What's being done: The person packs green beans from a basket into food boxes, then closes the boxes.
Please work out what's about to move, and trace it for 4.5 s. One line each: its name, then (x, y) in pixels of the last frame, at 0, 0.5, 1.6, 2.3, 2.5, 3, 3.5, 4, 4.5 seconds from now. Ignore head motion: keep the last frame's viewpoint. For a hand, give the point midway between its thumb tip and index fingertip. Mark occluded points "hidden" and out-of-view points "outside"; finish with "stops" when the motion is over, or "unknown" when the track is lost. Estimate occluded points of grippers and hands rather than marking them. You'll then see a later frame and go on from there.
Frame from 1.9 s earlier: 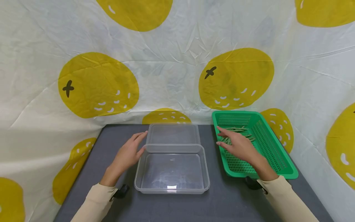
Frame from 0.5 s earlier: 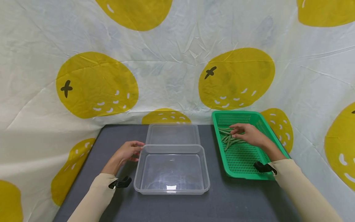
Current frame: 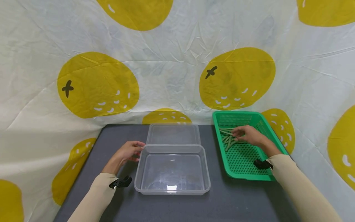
green bean: (234, 142) (234, 142) (238, 144) (237, 137) (236, 137) (234, 134) (228, 134) (220, 137) (211, 138)
right hand: (238, 137) (243, 137) (245, 143) (248, 137) (248, 137) (247, 136) (240, 137) (231, 140) (222, 142)

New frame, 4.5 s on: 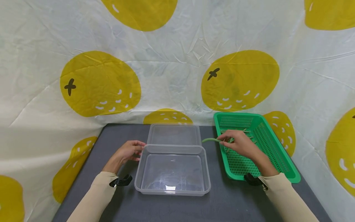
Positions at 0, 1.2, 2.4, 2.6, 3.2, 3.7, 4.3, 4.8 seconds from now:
green bean: (212, 139) (188, 151) (178, 179) stops
right hand: (223, 143) (199, 154) (189, 162) (191, 162) (200, 158) (210, 152) (223, 143) (234, 140)

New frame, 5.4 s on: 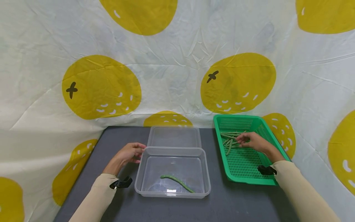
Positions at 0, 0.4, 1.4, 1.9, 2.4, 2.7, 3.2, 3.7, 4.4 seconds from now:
green bean: (240, 147) (240, 147) (239, 150) (238, 148) (234, 143) (233, 139) (230, 137) (223, 136) (214, 140)
right hand: (243, 144) (245, 146) (248, 151) (248, 149) (247, 145) (246, 143) (241, 141) (237, 141) (228, 142)

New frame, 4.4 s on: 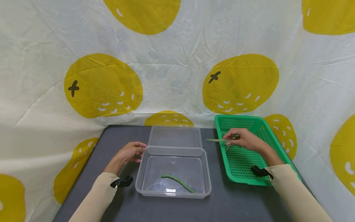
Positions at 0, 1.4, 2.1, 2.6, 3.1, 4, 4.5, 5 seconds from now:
green bean: (219, 140) (202, 149) (192, 154) (187, 159) (180, 163) stops
right hand: (230, 142) (213, 151) (205, 155) (198, 159) (192, 164) (200, 159) (211, 153) (223, 146)

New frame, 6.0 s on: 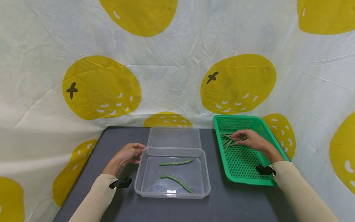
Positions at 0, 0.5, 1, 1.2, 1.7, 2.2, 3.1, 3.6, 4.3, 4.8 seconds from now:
green bean: (237, 140) (237, 140) (237, 140) (237, 140) (233, 139) (231, 136) (226, 137) (218, 138) (209, 141) (202, 144)
right hand: (239, 141) (243, 140) (244, 143) (246, 144) (246, 146) (244, 144) (240, 144) (234, 145) (225, 147) (217, 149)

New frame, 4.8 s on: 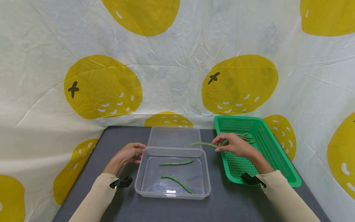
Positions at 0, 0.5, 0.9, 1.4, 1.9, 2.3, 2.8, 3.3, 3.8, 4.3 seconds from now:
green bean: (204, 144) (197, 148) (192, 151) (183, 156) (183, 175) stops
right hand: (218, 149) (211, 152) (206, 156) (199, 160) (195, 163) (200, 162) (210, 154) (220, 147) (229, 143) (237, 142)

